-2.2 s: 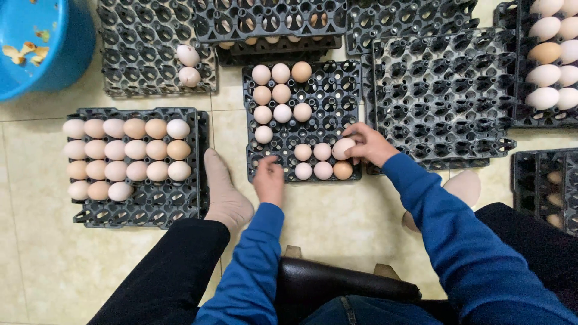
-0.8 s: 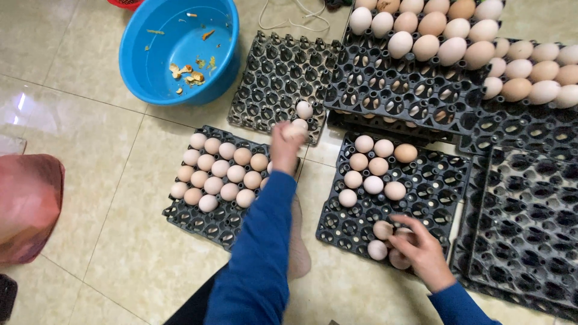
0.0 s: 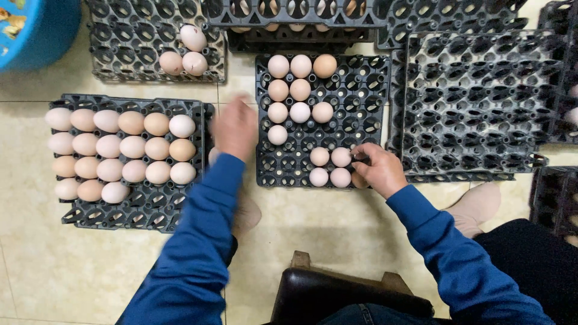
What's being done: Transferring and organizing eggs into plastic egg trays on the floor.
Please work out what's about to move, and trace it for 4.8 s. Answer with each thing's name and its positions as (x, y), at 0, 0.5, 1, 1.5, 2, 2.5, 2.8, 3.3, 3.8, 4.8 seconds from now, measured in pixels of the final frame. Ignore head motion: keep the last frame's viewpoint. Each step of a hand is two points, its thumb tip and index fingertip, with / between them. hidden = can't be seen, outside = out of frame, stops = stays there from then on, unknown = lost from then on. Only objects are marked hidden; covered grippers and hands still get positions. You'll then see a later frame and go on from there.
pale pink egg: (340, 177) (342, 174) (332, 187) (270, 159) (111, 196) (134, 185) (149, 184) (149, 192) stops
whitish pink egg: (319, 177) (319, 177) (319, 177) (319, 177) (319, 177) (319, 177) (319, 177) (332, 173) (416, 154) (421, 154)
light peach egg: (320, 156) (320, 156) (320, 156) (320, 156) (320, 156) (320, 156) (320, 156) (320, 156) (334, 146) (323, 142)
pale pink egg: (340, 157) (340, 157) (340, 157) (340, 157) (340, 157) (340, 157) (340, 157) (340, 157) (340, 157) (405, 131)
left hand: (247, 105)/(246, 103) (332, 177)/(320, 167) (326, 160)/(337, 170) (256, 153)/(264, 144) (93, 200)/(91, 175) (145, 185)/(122, 178) (164, 180)/(140, 180) (199, 169)/(186, 155) (332, 159)/(333, 138) (325, 148)/(321, 129)
right hand: (356, 165)/(354, 153) (351, 175)/(345, 162) (345, 190)/(343, 166) (371, 176)/(369, 162) (364, 182)/(358, 172) (371, 177)/(365, 166) (363, 181)/(362, 167) (333, 181)/(334, 158) (420, 132)/(411, 136) (409, 130)/(400, 111)

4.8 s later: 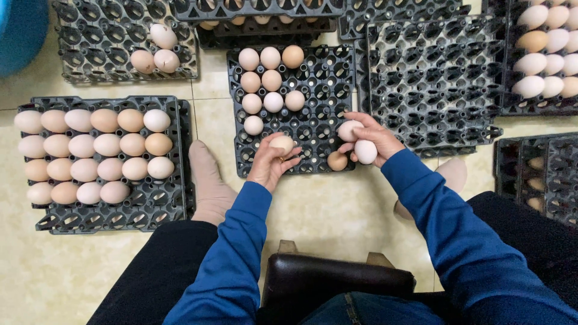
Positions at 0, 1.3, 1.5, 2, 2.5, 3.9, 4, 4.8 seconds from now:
whitish pink egg: (366, 151) (447, 193) (575, 237) hidden hidden outside outside hidden
light peach egg: (281, 145) (284, 123) (322, 130) (496, 171) outside outside outside hidden
pale pink egg: (350, 131) (414, 161) (532, 184) hidden hidden outside outside hidden
brown egg: (338, 161) (422, 157) (526, 179) outside outside outside outside hidden
light peach egg: (294, 100) (300, 103) (342, 99) (518, 150) outside outside outside hidden
left hand: (282, 150)/(280, 134) (306, 111)/(293, 94) (333, 111)/(340, 84) (517, 145)/(507, 130) outside outside (569, 185)/(577, 179) (262, 115)/(253, 104)
right hand: (355, 131)/(348, 114) (456, 171)/(420, 148) outside/(517, 162) outside outside outside outside (344, 103)/(338, 84)

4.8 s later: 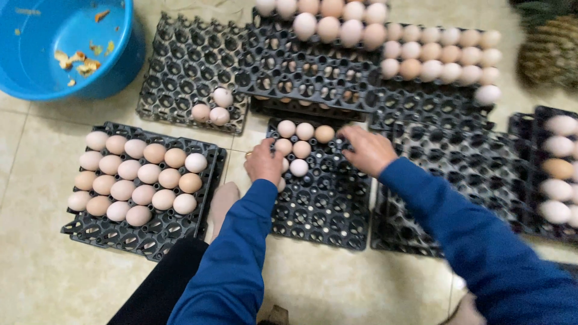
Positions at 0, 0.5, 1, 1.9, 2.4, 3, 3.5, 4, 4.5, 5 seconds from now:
brown egg: (324, 134) (326, 141) hidden hidden hidden (342, 172) (355, 196) (362, 208) (362, 227) (383, 216)
light tan egg: (283, 146) (263, 134) (251, 135) (257, 146) (257, 152) (258, 152) (264, 163) (243, 179) (160, 213) (173, 207)
light tan egg: (302, 149) (302, 149) (302, 149) (302, 153) (303, 150) (315, 148) (338, 169) (344, 187) (342, 209) (372, 189)
pale pink egg: (305, 131) (305, 131) (307, 134) hidden hidden hidden (333, 181) (337, 193) (338, 210) (361, 198)
left hand: (278, 152)/(273, 142) (283, 153)/(272, 139) (249, 143)/(258, 128) (249, 146)/(260, 130) (250, 146)/(261, 144) (251, 148)/(260, 139) (251, 147)/(265, 147) (237, 169)/(236, 164) (176, 202)/(152, 207) (271, 167)/(265, 154)
right hand: (345, 153)/(343, 137) (333, 137)/(328, 127) (311, 142)/(303, 127) (314, 167)/(315, 149) (313, 166)/(314, 148) (329, 155)/(326, 146) (356, 169)/(338, 166) (363, 180)/(342, 173) (367, 198)/(344, 189) (393, 189)/(368, 181)

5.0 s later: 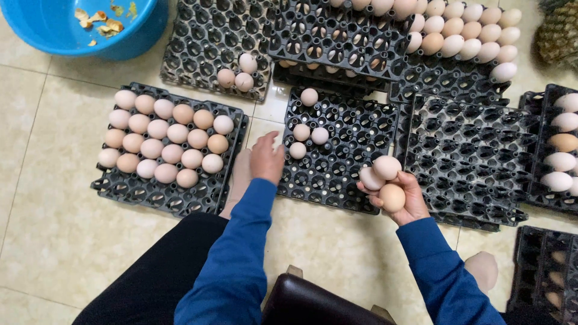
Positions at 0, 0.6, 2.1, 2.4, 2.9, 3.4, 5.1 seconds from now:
brown egg: (391, 197) (404, 199) outside outside hidden hidden hidden
light tan egg: (387, 167) (401, 171) outside outside hidden hidden hidden
pale pink egg: (371, 178) (384, 178) hidden hidden hidden hidden hidden
pale cream egg: (302, 132) (297, 123) (420, 159) (552, 226) hidden hidden hidden
whitish egg: (320, 135) (320, 135) (421, 134) (552, 201) outside outside hidden
left hand: (282, 146)/(277, 133) (289, 127)/(289, 114) (409, 148)/(408, 119) (514, 201)/(529, 178) outside outside (299, 157)/(293, 146)
right hand: (403, 171)/(379, 162) (417, 177)/(392, 166) outside outside outside outside (551, 204)/(542, 175)

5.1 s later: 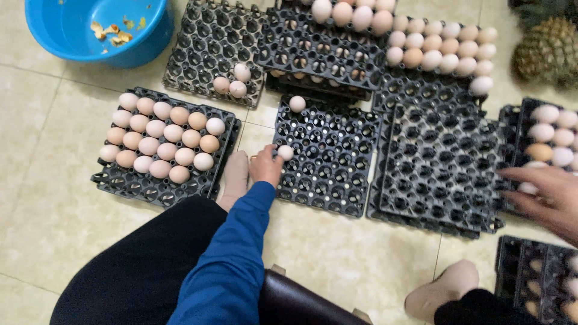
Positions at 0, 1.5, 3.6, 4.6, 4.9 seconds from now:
pale cream egg: (284, 153) (400, 193) hidden hidden hidden
pale pink egg: (297, 104) (354, 179) hidden hidden hidden
black plastic egg tray: (325, 157) (325, 157) (319, 154) (347, 162) (407, 160)
left hand: (281, 157)/(275, 149) (359, 175)/(381, 135) (279, 163)/(269, 159) (303, 171)/(301, 163) (364, 166)/(352, 158)
right hand: (478, 191)/(471, 167) (378, 181)/(363, 160) outside outside outside

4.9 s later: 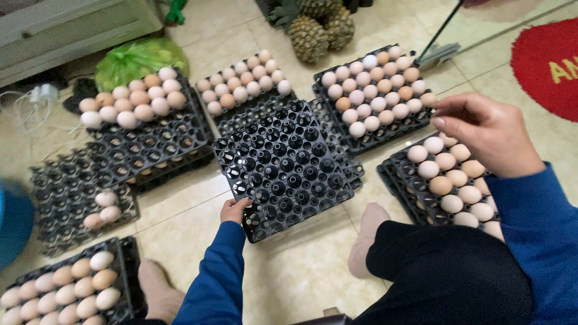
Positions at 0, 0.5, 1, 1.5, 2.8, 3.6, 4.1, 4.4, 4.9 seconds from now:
black plastic egg tray: (284, 171) (304, 162) (314, 161) stops
black tray full of eggs: (375, 95) (375, 95) (387, 92) (392, 92) (225, 238) (229, 219) stops
left hand: (248, 202)/(241, 202) (286, 163)/(276, 147) (358, 94)/(340, 107) (346, 81)/(348, 100) (144, 246)/(165, 255) (130, 229)/(125, 224) outside outside outside
right hand: (438, 124)/(436, 107) (435, 79)/(442, 75) (433, 64)/(435, 77) (448, 49)/(442, 67) (251, 203)/(257, 213) (271, 202)/(281, 191) (292, 209)/(283, 207) (253, 240)/(256, 239) (224, 255)/(229, 253)

